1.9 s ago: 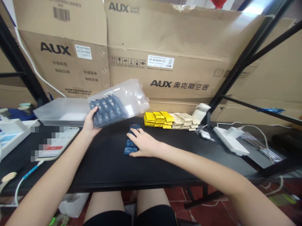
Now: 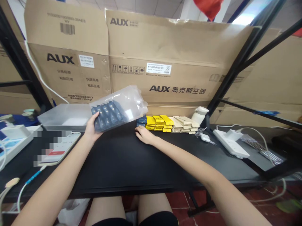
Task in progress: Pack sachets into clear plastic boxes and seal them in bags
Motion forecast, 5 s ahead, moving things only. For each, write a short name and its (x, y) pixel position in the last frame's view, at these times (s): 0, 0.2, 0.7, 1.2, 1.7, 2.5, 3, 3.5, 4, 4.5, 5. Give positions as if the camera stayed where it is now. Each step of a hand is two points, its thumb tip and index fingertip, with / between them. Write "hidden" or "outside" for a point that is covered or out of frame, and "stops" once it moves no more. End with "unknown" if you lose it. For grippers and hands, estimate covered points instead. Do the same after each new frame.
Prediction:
clear plastic box: (118, 109) (118, 109) (129, 121) (136, 127) (136, 125) (147, 133) (149, 136) (130, 123) (117, 106) stops
bunch of dark blue sachets: (113, 114) (113, 114) (122, 123) (130, 128) (129, 127) (137, 135) (137, 138) (163, 125) (148, 147) (148, 148) (136, 145)
bunch of dark blue sachets: (98, 118) (98, 118) (108, 123) (115, 126) (115, 125) (120, 130) (122, 133) (106, 122) (99, 116) (100, 116) (96, 115)
left hand: (101, 113)/(103, 111) (101, 113)/(103, 111) (112, 118)/(114, 119) (120, 121)/(122, 121) (120, 120)/(121, 120) (125, 126)/(126, 126) (130, 130)/(129, 126) (111, 117)/(111, 118) (98, 111)/(100, 111) (100, 110)/(101, 110) (97, 109)/(99, 109)
right hand: (136, 134)/(134, 132) (138, 132)/(137, 131) (156, 124)/(156, 127) (163, 129)/(160, 132) (165, 133)/(163, 132) unknown

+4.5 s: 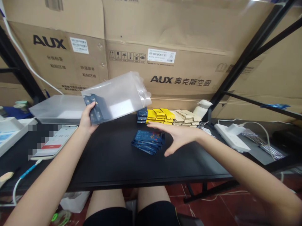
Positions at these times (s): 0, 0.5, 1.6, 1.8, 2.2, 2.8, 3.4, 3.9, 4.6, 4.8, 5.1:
clear plastic box: (116, 98) (113, 97) (113, 100) (122, 108) (132, 118) (134, 121) (141, 128) (151, 134) (127, 110) (117, 100) (114, 95)
bunch of dark blue sachets: (148, 142) (136, 139) (134, 116) hidden hidden hidden hidden hidden hidden (133, 115) (133, 115)
bunch of dark blue sachets: (97, 109) (93, 108) (95, 108) (104, 112) (112, 119) (113, 120) (118, 124) (139, 120) (167, 114) (162, 117) (137, 139)
left hand: (97, 102)/(98, 102) (94, 101)/(95, 101) (97, 103)/(98, 102) (108, 107)/(108, 108) (117, 114)/(116, 113) (118, 116)/(118, 115) (123, 120)/(123, 119) (129, 123)/(132, 123) (106, 106)/(111, 108) (97, 102)/(103, 106) (92, 102)/(101, 105)
right hand: (164, 154)/(147, 126) (143, 149)/(136, 137) (138, 126)/(133, 121) (158, 122)/(158, 118) (161, 116)/(161, 113) (163, 127)/(159, 126) (147, 141)/(139, 130) unknown

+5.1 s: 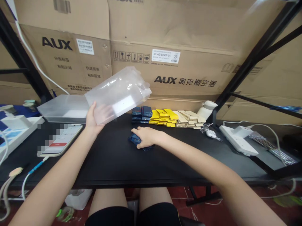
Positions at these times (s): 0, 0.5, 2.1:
bunch of dark blue sachets: (140, 139) (139, 138) (127, 118)
right hand: (137, 147)/(132, 132) (150, 151)/(140, 133) (122, 130)/(118, 120)

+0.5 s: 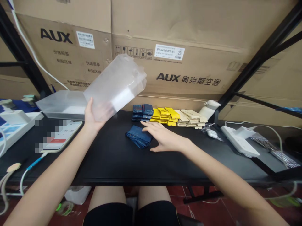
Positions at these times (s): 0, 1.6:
bunch of dark blue sachets: (139, 137) (127, 116)
right hand: (151, 150)/(141, 131) (122, 128)/(119, 117)

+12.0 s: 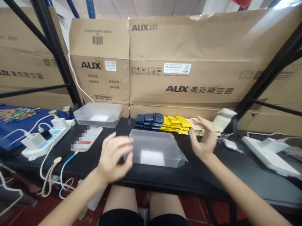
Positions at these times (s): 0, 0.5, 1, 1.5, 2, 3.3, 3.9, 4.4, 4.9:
single dark blue sachet: hidden hidden hidden hidden hidden (140, 118) (138, 118) (146, 118) (167, 132)
left hand: (130, 140)/(132, 137) (136, 120)/(133, 121) (137, 122)/(135, 124) (138, 122)/(136, 120) (137, 122)/(137, 121) (137, 124)/(139, 123) (133, 121)/(135, 120) (142, 120)/(137, 120) (150, 141)/(151, 133)
right hand: (189, 130)/(199, 121) (177, 131)/(177, 131) (175, 132)/(175, 133) (174, 132)/(174, 133) (173, 133)/(172, 134) (173, 134)/(172, 128) (173, 134)/(172, 129) (174, 133)/(175, 126) (170, 137)/(170, 132)

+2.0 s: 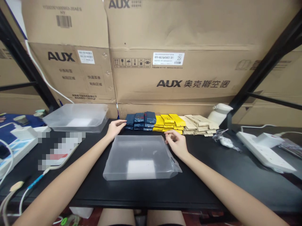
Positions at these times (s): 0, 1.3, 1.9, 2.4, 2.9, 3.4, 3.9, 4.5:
clear plastic box: (141, 158) (141, 158) (141, 158) (141, 158) (141, 158) (137, 155) (135, 148) (137, 149)
single dark blue sachet: hidden (129, 118) (127, 119) (135, 119) (159, 134) (171, 134) (174, 130) (170, 137)
left hand: (127, 123)/(127, 122) (126, 126)/(129, 124) (121, 122)/(124, 121) (129, 122)/(124, 122) (140, 147)/(142, 137) (130, 143)/(132, 138) (126, 137)/(129, 131) (127, 137)/(129, 132)
right hand: (166, 135)/(165, 135) (166, 136)/(165, 129) (167, 135)/(165, 130) (168, 135)/(168, 127) (162, 140)/(162, 134) (174, 129)/(173, 125) (178, 127)/(181, 127) (173, 141)/(168, 132)

